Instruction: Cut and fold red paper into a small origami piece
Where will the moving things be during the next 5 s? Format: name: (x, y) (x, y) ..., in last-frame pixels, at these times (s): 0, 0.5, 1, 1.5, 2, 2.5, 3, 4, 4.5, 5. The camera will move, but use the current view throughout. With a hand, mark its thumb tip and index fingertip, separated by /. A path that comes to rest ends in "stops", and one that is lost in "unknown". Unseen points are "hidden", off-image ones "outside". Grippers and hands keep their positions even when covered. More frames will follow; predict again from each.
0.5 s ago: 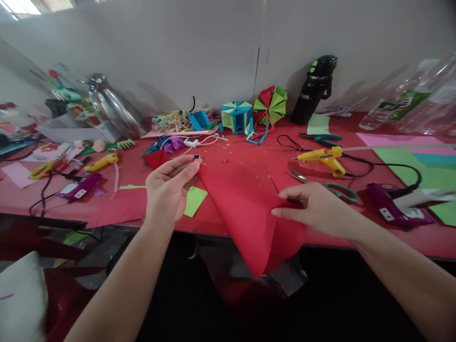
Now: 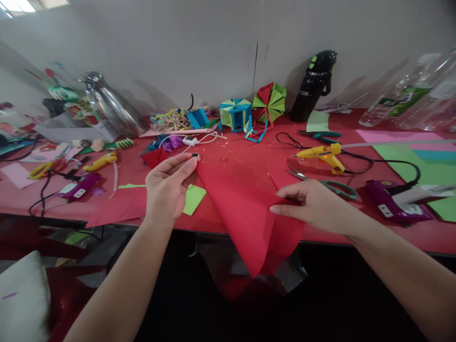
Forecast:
large red paper sheet: (249, 215) (248, 207) (251, 188) (252, 179) (255, 177) (254, 183) (247, 192) (242, 242) (216, 239) (237, 210)
left hand: (196, 162)/(190, 156) (224, 178)/(227, 170) (233, 178)/(230, 185) (223, 174)/(218, 185) (216, 171)/(216, 179) (224, 182)/(219, 187) (226, 175)/(221, 185) (231, 211)/(232, 218) (204, 196)/(206, 198) (213, 184)/(210, 192)
right hand: (271, 209)/(285, 212) (266, 199)/(280, 206) (270, 183)/(278, 182) (274, 170)/(280, 170) (273, 177)/(281, 176) (272, 180)/(278, 178) (267, 186)/(281, 185) (261, 214)/(268, 222) (297, 182)/(306, 187) (317, 145)/(300, 160)

